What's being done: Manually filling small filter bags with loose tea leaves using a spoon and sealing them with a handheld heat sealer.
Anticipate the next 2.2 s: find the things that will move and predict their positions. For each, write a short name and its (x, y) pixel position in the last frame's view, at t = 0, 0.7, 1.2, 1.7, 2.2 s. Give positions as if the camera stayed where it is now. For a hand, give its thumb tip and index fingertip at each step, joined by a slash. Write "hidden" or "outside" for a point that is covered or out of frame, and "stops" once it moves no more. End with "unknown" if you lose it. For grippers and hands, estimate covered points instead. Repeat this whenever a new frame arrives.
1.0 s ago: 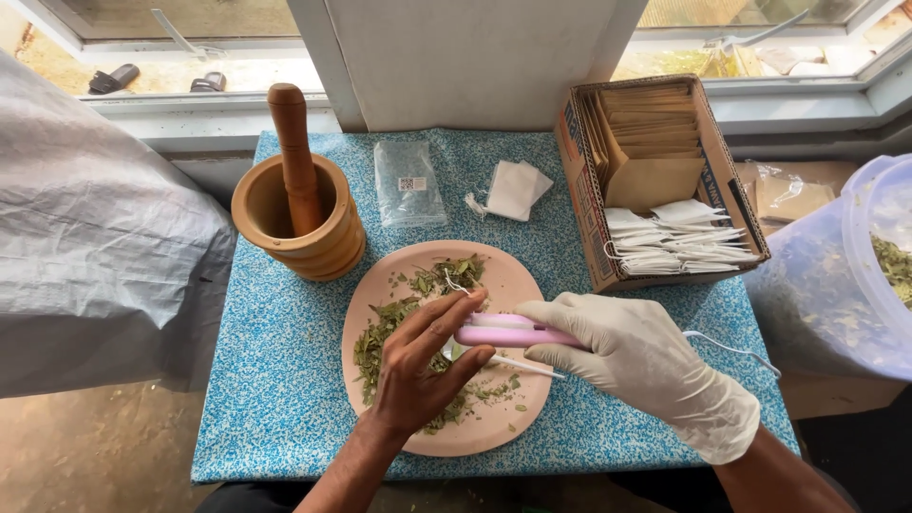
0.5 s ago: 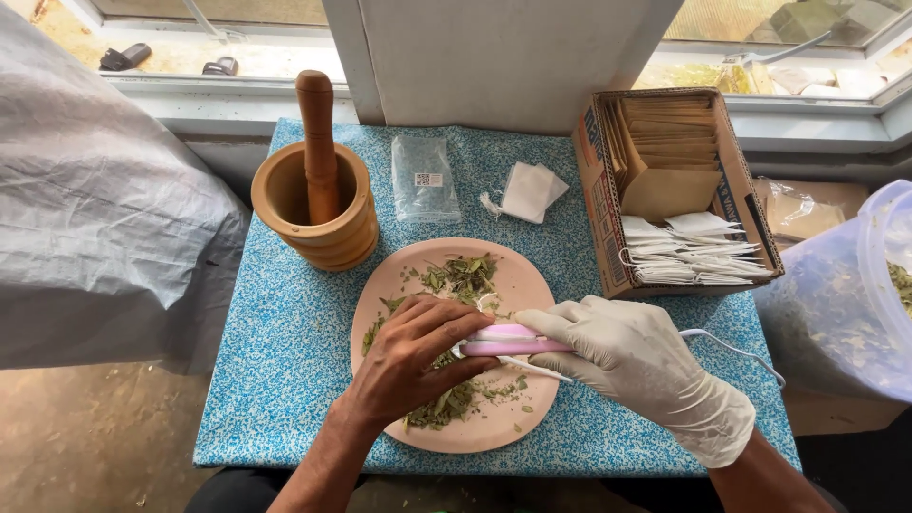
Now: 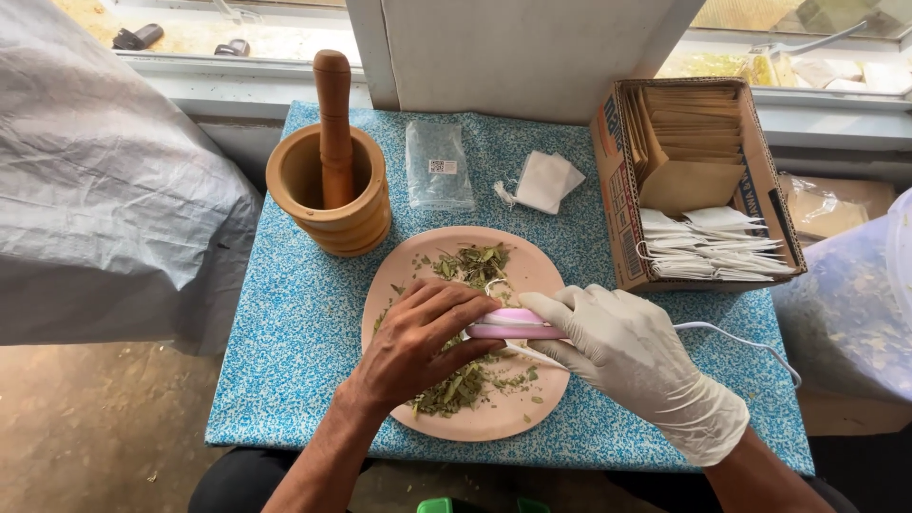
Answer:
left hand: (500, 343)/(496, 305) (495, 328)/(442, 225) (509, 335)/(516, 311) (505, 328)/(508, 309) (500, 330)/(510, 304)
right hand: (529, 340)/(527, 296) (545, 329)/(533, 292) (546, 336)/(534, 297) (533, 331)/(520, 295) (537, 337)/(516, 305)

